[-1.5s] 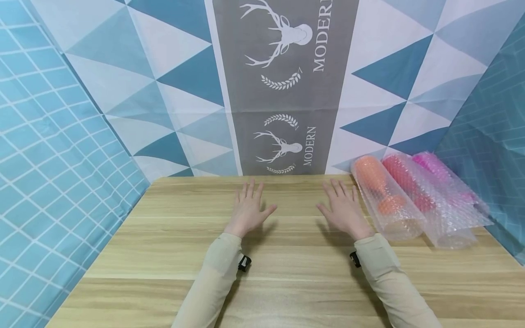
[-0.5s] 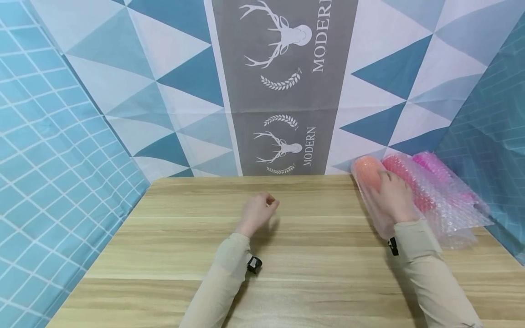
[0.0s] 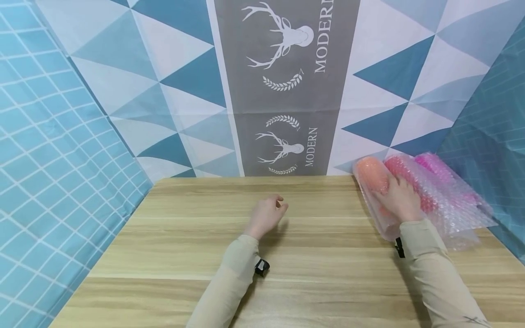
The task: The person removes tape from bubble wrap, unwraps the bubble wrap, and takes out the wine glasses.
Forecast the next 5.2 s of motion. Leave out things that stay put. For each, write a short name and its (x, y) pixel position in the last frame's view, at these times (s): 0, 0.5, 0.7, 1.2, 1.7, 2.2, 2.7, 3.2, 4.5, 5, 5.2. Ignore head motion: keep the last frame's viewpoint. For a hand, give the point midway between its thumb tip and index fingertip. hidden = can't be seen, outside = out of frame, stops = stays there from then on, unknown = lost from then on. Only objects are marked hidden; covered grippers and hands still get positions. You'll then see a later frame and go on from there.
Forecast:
orange plastic wine glass: (380, 185) (379, 185) (379, 186) (365, 189) (350, 190) (330, 193) (310, 203) (300, 216) (294, 239) stops
clear bubble wrap sheet: (385, 200) (384, 201) (383, 201) (368, 202) (353, 204) (330, 210) (311, 222) (301, 237) (296, 266) stops
left hand: (281, 203) (285, 203) (286, 203) (286, 204) (286, 203) (285, 200) (283, 198) (280, 209) (272, 236) (271, 235) (273, 229)
right hand: (379, 183) (382, 185) (381, 185) (371, 182) (358, 191) (333, 199) (314, 211) (304, 222) (298, 243) (299, 224) (297, 224)

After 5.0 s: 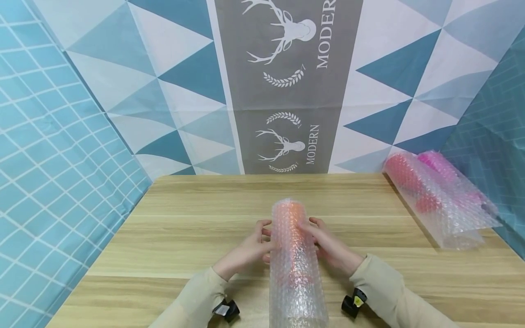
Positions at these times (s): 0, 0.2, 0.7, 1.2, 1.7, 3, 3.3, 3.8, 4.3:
left hand: (272, 234) (273, 228) (287, 206) (289, 206) (287, 206) (283, 203) stops

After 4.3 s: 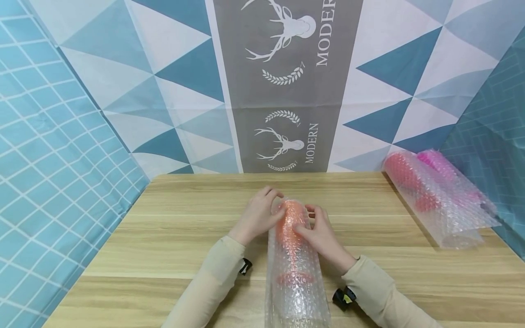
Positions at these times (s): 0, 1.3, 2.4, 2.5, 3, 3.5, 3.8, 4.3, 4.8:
left hand: (279, 203) (273, 206) (265, 202) (264, 202) (262, 203) (259, 202) (257, 202) (255, 202) (253, 200)
right hand: (296, 217) (285, 217) (282, 220) (282, 220) (278, 220) (280, 221) (282, 220) stops

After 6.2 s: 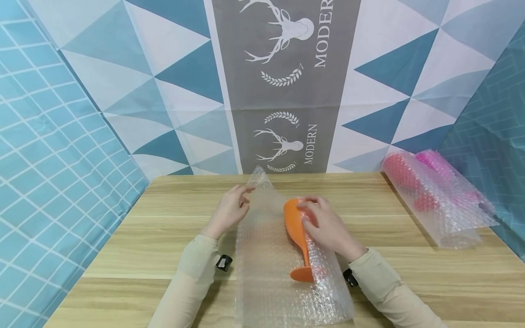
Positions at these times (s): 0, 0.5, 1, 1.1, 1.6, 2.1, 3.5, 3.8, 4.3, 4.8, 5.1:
orange plastic wine glass: (301, 235) (303, 235) (307, 236) (307, 236) (309, 236) (311, 237) (312, 237) (304, 236) (294, 236) stops
clear bubble wrap sheet: (287, 258) (288, 258) (290, 258) (290, 258) (291, 258) (294, 258) (297, 255) stops
left hand: (245, 196) (244, 197) (244, 199) (243, 199) (242, 199) (241, 199) (239, 203) (239, 204) (239, 207) (238, 208) (236, 212)
right hand: (296, 214) (306, 210) (312, 207) (313, 207) (319, 208) (323, 206) (339, 205) (341, 204) (344, 206) (346, 211) (346, 213)

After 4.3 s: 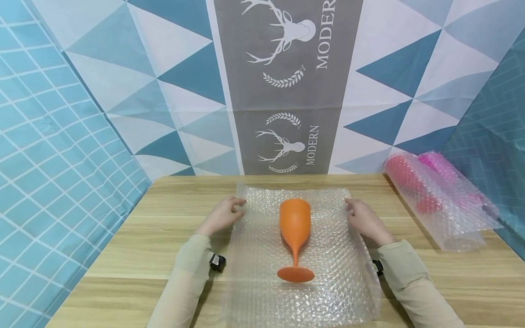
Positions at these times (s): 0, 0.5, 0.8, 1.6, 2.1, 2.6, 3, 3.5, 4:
orange plastic wine glass: (295, 237) (293, 237) (292, 237) (281, 237) stops
left hand: (240, 208) (239, 209) (238, 213) (238, 215) (230, 201) (252, 185) (276, 197) (286, 209) (283, 207)
right hand: (346, 208) (347, 213) (347, 215) (347, 215) (351, 214) (351, 216) (350, 218) (349, 220) (348, 223)

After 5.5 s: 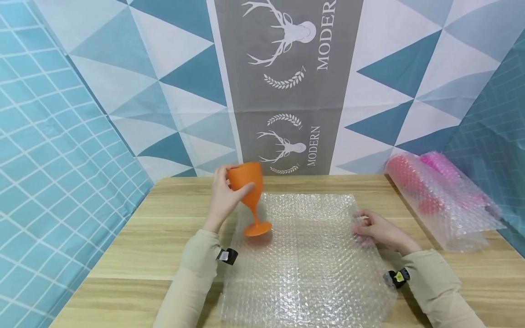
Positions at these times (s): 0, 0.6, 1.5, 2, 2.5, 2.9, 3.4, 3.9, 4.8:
orange plastic wine glass: (249, 195) (227, 183) (191, 180) (180, 181) (173, 179) stops
left hand: (240, 175) (215, 170) (180, 170) (172, 171) (164, 170) (163, 172) (164, 173) (163, 169) (179, 171)
right hand: (350, 225) (350, 225) (351, 224) (350, 225) (351, 224) (350, 224) (350, 224) (349, 224) (360, 211)

